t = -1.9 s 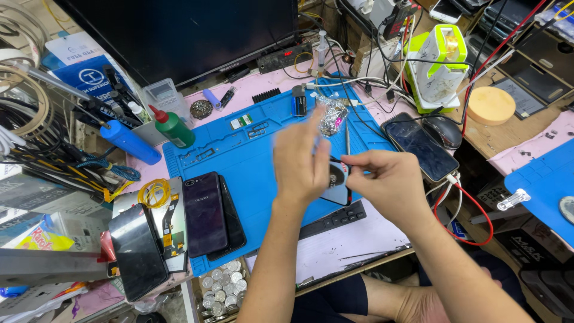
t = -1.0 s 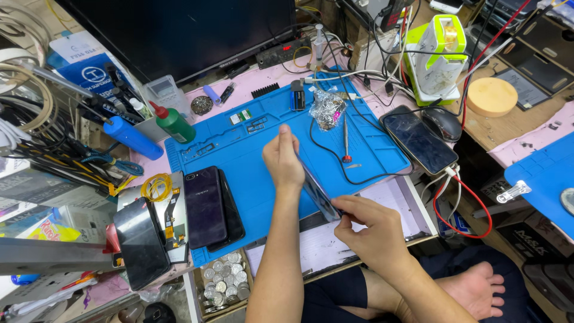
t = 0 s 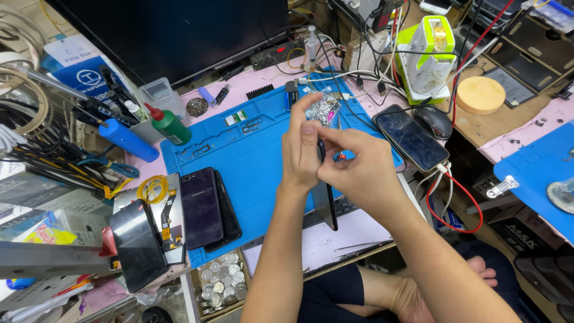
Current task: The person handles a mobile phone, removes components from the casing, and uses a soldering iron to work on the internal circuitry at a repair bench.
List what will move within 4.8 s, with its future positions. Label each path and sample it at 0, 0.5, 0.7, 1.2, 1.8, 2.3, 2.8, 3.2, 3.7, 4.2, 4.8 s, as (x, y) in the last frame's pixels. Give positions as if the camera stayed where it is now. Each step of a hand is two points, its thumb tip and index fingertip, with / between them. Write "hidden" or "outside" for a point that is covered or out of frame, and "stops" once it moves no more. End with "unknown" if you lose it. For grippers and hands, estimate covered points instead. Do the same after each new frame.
dark smartphone: (326, 188) (315, 163) (314, 163) (319, 169) (326, 177) (297, 173) (314, 170) (322, 184) (327, 167) (324, 169) (324, 175)
left hand: (307, 121)/(317, 95) (286, 120)/(309, 142) (285, 124)/(311, 148) (304, 131)/(312, 150) (316, 132)/(311, 108) (266, 144)/(278, 137) (290, 140)/(297, 129) (303, 144)/(310, 135) (319, 137)/(311, 114) (340, 208)/(307, 128) (335, 218)/(308, 133)
right hand: (328, 161)/(319, 130) (332, 166)/(332, 149) (328, 177)/(328, 156) (330, 189)/(326, 155) (344, 174)/(340, 157) (330, 206)/(328, 194) (328, 195)/(322, 161) (327, 167)/(321, 124) (338, 220)/(333, 173) (341, 225)/(334, 183) (343, 235)/(333, 186)

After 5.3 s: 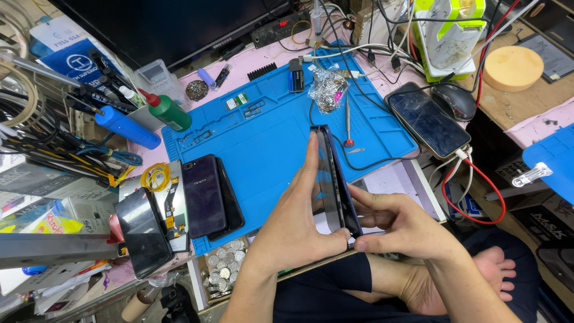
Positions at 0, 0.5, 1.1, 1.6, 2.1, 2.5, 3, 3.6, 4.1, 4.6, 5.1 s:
dark smartphone: (329, 184) (329, 184) (320, 182) (303, 181) (340, 180) (414, 199) outside outside outside outside outside
blue phone back cover: (342, 182) (346, 179) (335, 169) (324, 170) (355, 180) (425, 201) outside outside outside outside outside
left hand: (346, 237)/(310, 136) (346, 238)/(307, 135) (331, 223)/(302, 134) (313, 197)/(293, 141) (349, 212)/(323, 148) (406, 232)/(408, 190) outside unknown
right hand: (362, 247)/(346, 187) (365, 244)/(350, 186) (356, 220)/(344, 176) (335, 220)/(330, 176) (338, 238)/(337, 188) (368, 254)/(390, 196) outside outside outside outside outside

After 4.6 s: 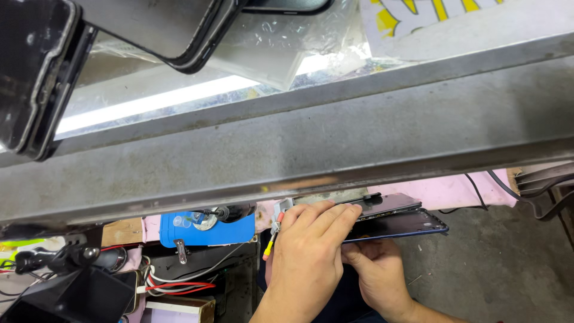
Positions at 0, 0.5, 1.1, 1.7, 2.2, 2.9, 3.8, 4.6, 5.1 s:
dark smartphone: (377, 207) (368, 214) (361, 214) (357, 212) (365, 215) (374, 223) (371, 225) (371, 207) (370, 208)
blue phone back cover: (393, 228) (385, 222) (376, 227) (370, 227) (375, 227) (386, 240) (384, 241) (381, 223) (381, 223)
yellow and black soldering iron: hidden hidden hidden (448, 115) (498, 189) (377, 140) (524, 143) (541, 222) (510, 264)
left hand: (339, 235)/(353, 207) (336, 240)/(337, 218) (326, 250)/(329, 224) (320, 245)/(326, 224) (317, 245)/(329, 222) (322, 252)/(338, 230) (324, 257)/(340, 233) (336, 238)/(337, 225) (335, 238)/(334, 228)
right hand: (346, 245)/(347, 227) (347, 242)/(347, 230) (409, 102)/(406, 100) (439, 134)/(440, 109) (500, 226)/(508, 220) (425, 177)/(401, 159) outside (527, 259)/(516, 240) (520, 290)/(488, 272)

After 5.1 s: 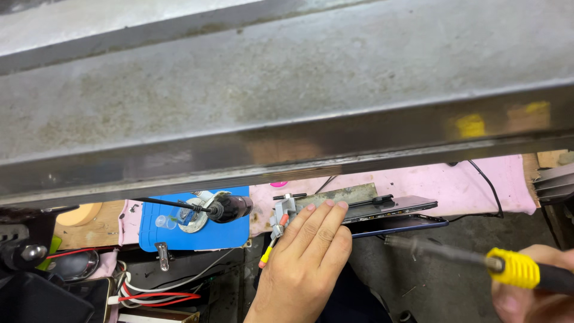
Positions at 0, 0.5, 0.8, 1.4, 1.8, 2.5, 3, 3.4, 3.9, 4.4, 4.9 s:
dark smartphone: (381, 209) (382, 210) (383, 209) (381, 208) (382, 208) (381, 210) (384, 210) (384, 208) (382, 219) (381, 222) (380, 211)
blue phone back cover: (393, 226) (391, 227) (391, 226) (390, 225) (390, 226) (390, 227) (392, 228) (391, 226) (389, 237) (391, 239) (388, 230)
yellow and black soldering iron: (520, 271) (502, 303) (495, 297) (482, 310) (479, 315) (495, 308) (511, 314) (480, 320) (473, 147) (476, 264) outside
left hand: (342, 242)/(341, 230) (343, 243)/(341, 231) (343, 241)/(341, 231) (341, 240)/(339, 231) (342, 243)/(340, 233) (342, 241)/(341, 233) (344, 244)/(343, 232) (344, 245)/(345, 230) (339, 254)/(342, 237) (337, 264)/(345, 237) (340, 251)/(339, 235)
right hand: (534, 300)/(500, 279) (532, 298)/(507, 309) outside/(499, 305) (504, 322)/(502, 309) outside/(504, 310) outside (506, 320)/(504, 317) outside (434, 138)/(437, 134) (395, 81)/(401, 76) outside

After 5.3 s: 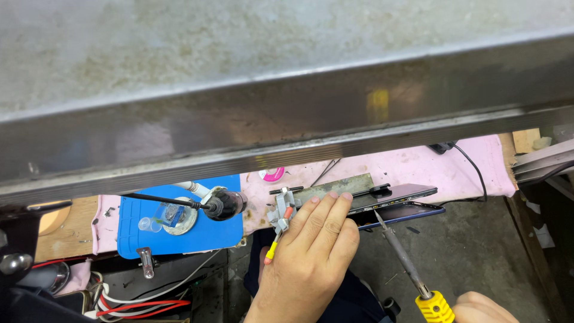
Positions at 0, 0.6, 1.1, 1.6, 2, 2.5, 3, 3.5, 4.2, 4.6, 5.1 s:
yellow and black soldering iron: (435, 308) (431, 306) (432, 313) (502, 280) (459, 199) (462, 205) (468, 207) (474, 207) (474, 204) (466, 205) (451, 203)
left hand: (347, 236)/(346, 223) (347, 234)/(347, 222) (349, 236)/(348, 222) (350, 238)/(349, 226) (347, 235)/(344, 225) (350, 235)/(351, 218) (356, 239)/(358, 207) (349, 231)/(359, 204) (363, 237)/(360, 219) (350, 237)/(375, 188) (353, 235)/(368, 190)
right hand: outside/(451, 319) (426, 315)/(447, 313) outside (504, 303)/(497, 274) (411, 218)/(457, 200) (418, 208)/(464, 207) (420, 202)/(471, 207) (428, 195)/(481, 205) (430, 212)/(482, 206) (428, 210)/(474, 202) (414, 218)/(458, 205)

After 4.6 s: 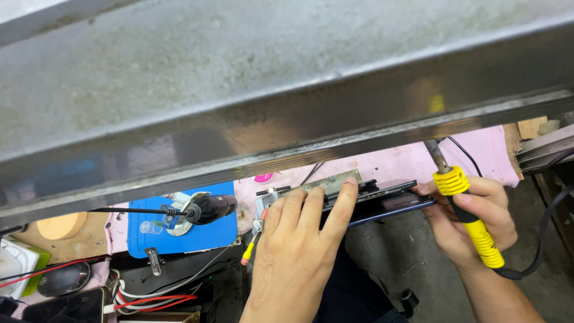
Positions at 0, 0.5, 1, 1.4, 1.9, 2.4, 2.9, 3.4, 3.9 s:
dark smartphone: (366, 194) (367, 197) (366, 195) (366, 195) (368, 195) (389, 183) (388, 189) stops
blue phone back cover: (380, 208) (374, 209) (375, 210) (377, 220) (375, 204) (395, 187) (401, 203) (399, 199) (399, 193)
yellow and black soldering iron: (456, 192) (441, 191) (462, 204) (474, 239) (465, 201) (479, 167) (481, 176) (483, 169) (469, 164)
left hand: (327, 234)/(346, 182) (332, 231)/(341, 185) (334, 231)/(344, 186) (334, 233)/(348, 186) (333, 226)/(344, 179) (356, 214)/(372, 164) (365, 234)/(367, 172) (360, 240)/(360, 181) (356, 228)/(370, 193)
right hand: (418, 200)/(461, 189) (405, 208)/(447, 193) (411, 219)/(466, 208) (414, 243)/(480, 244) (423, 219)/(452, 203) (428, 183)/(465, 168) (432, 194)/(470, 181) (437, 186)/(471, 176) (417, 186)/(454, 167)

